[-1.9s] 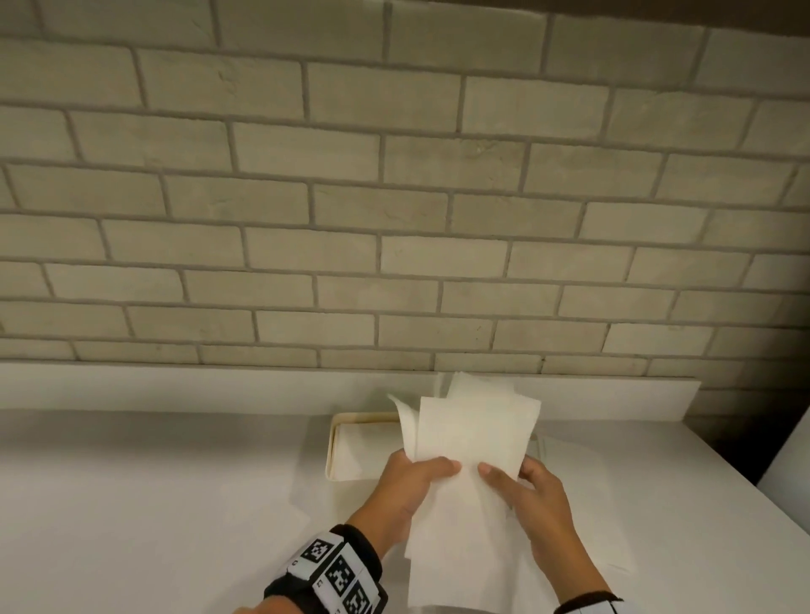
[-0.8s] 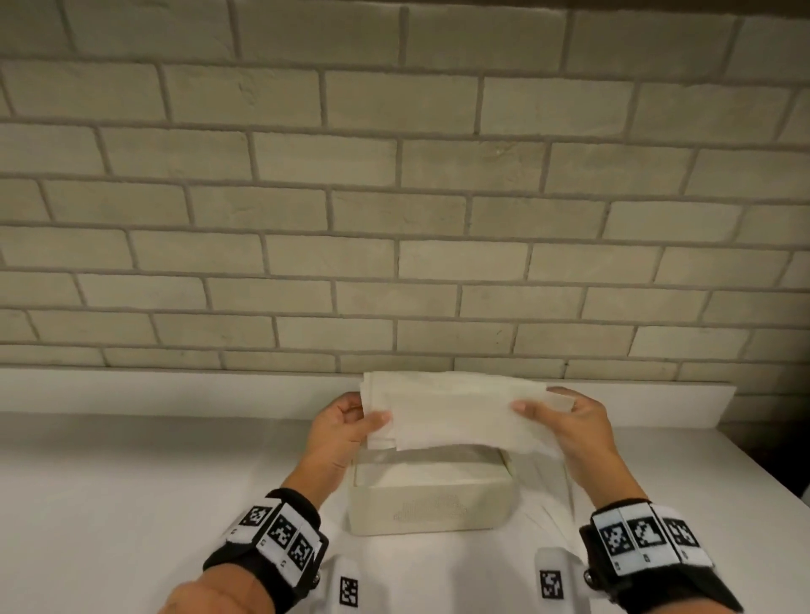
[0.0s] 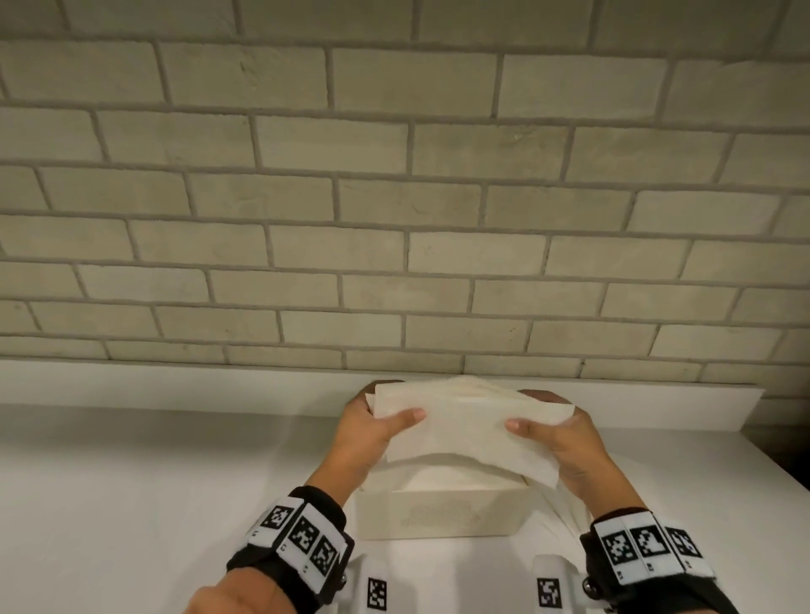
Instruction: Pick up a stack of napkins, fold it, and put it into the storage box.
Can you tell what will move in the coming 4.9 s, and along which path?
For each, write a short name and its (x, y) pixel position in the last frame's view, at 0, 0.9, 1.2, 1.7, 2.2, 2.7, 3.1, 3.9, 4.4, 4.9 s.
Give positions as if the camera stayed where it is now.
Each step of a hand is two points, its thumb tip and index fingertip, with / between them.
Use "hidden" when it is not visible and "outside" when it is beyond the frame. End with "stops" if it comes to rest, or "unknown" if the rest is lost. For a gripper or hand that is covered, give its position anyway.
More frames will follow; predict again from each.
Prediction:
stack of white napkins: (466, 423) (456, 441) (455, 423) (450, 439) (451, 446) (451, 438) (454, 406) (446, 434) (448, 442) (441, 446)
left hand: (425, 412)/(408, 391) (417, 430)/(404, 396) (419, 433)/(405, 404) (416, 443)/(400, 412) (416, 440)/(403, 406) (412, 424)/(401, 409) (450, 401)/(442, 374) (415, 436)/(396, 410) (416, 445)/(400, 415) (398, 420)/(356, 377)
right hand: (500, 431)/(511, 396) (488, 453)/(495, 414) (484, 452)/(493, 421) (480, 456)/(486, 423) (506, 412)/(498, 401) (484, 455)/(492, 429) (468, 395)/(480, 342) (487, 445)/(490, 422) (490, 454)/(494, 430) (492, 421)/(491, 394)

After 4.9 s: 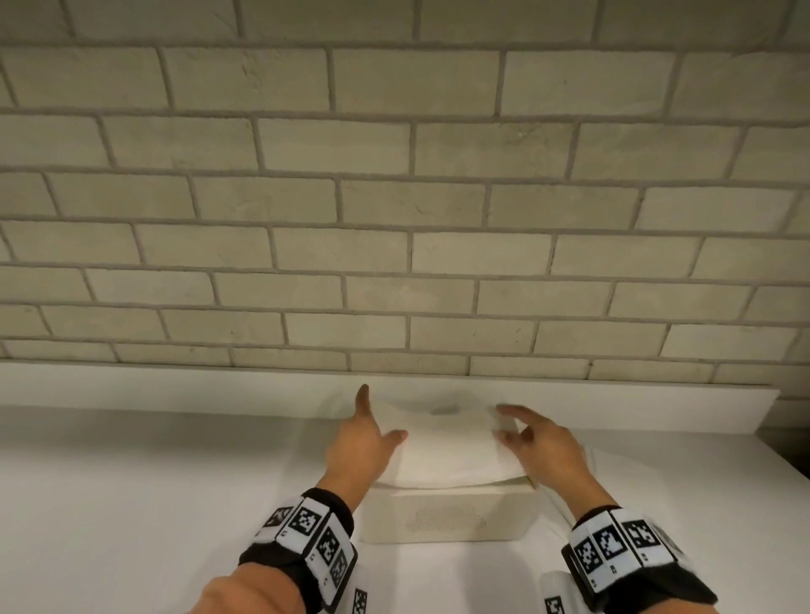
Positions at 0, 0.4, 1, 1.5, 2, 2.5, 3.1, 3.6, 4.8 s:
stack of white napkins: (447, 449) (447, 463) (410, 449) stops
stack of white napkins: (614, 484) (614, 484) (614, 484) (663, 552) (721, 573) (644, 537) (539, 527) (505, 519) (454, 422)
left hand: (402, 423)/(360, 380) (383, 449)/(378, 435) (627, 586)/(609, 572) (636, 567)/(566, 540) (688, 546)/(570, 451) (575, 474)/(563, 429) (493, 421)/(482, 432) (507, 463)/(489, 451) (419, 427)/(405, 406)
right hand: (497, 424)/(497, 396) (507, 454)/(495, 450) (611, 554)/(612, 519) (649, 606)/(633, 572) (705, 532)/(674, 541) (632, 495)/(614, 473) (545, 468)/(531, 460) (493, 463)/(497, 438) (489, 440)/(498, 416)

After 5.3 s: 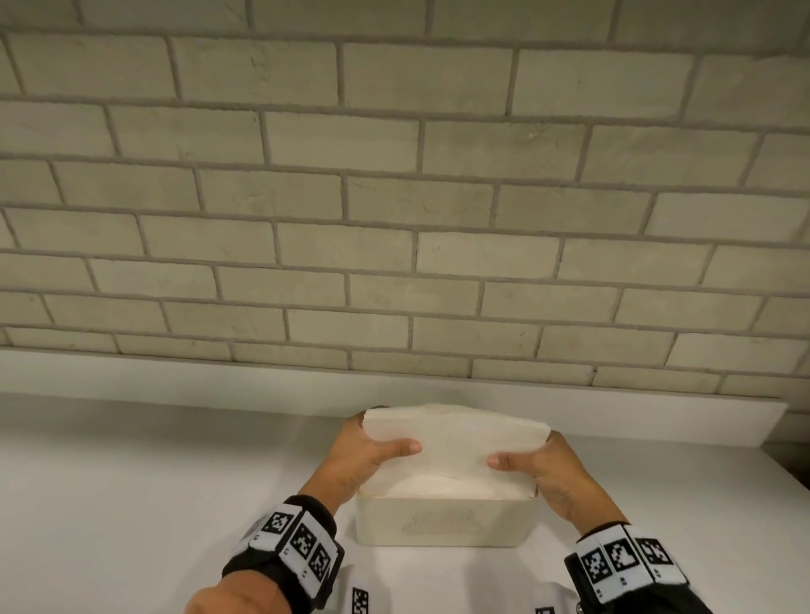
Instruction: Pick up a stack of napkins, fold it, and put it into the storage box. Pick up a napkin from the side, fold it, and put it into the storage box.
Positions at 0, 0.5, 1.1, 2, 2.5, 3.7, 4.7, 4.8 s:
stack of white napkins: (452, 446) (452, 445) (435, 399) (452, 435) (444, 462) (453, 486) stops
left hand: (419, 448)/(407, 417) (409, 441)/(397, 418) (442, 380)/(419, 347) (412, 433)/(397, 408) (388, 444)/(367, 395) (399, 475)/(385, 441) unknown
right hand: (481, 473)/(489, 437) (488, 474)/(496, 450) (462, 465)/(474, 424) (484, 452)/(492, 427) (509, 455)/(494, 413) (545, 502)/(556, 460) unknown

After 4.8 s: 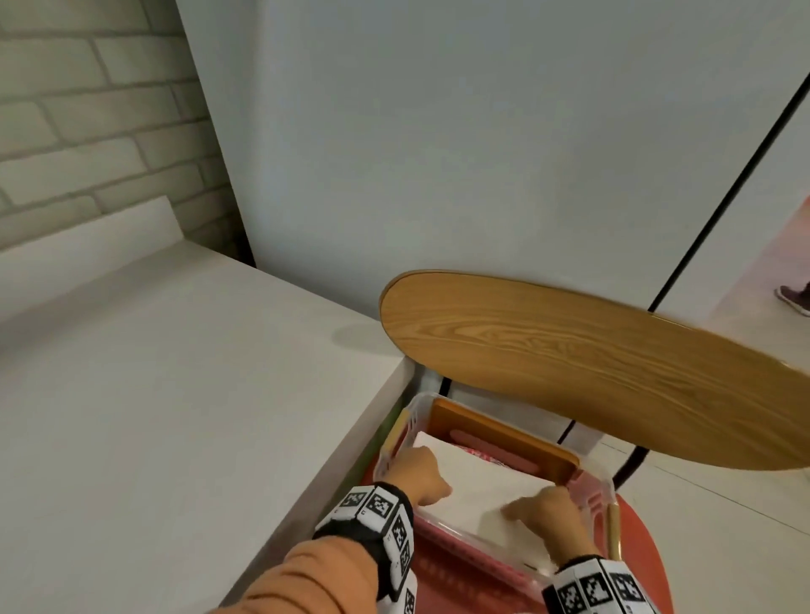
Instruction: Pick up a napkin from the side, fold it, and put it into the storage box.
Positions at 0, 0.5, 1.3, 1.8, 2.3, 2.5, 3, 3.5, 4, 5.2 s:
stack of white napkins: (483, 499) (487, 483) outside outside outside outside outside outside outside outside
left hand: (450, 481)/(428, 471) (441, 480)/(413, 429) outside outside outside outside outside outside outside outside
right hand: (504, 515)/(545, 508) (527, 481)/(527, 468) outside outside outside outside outside outside outside outside

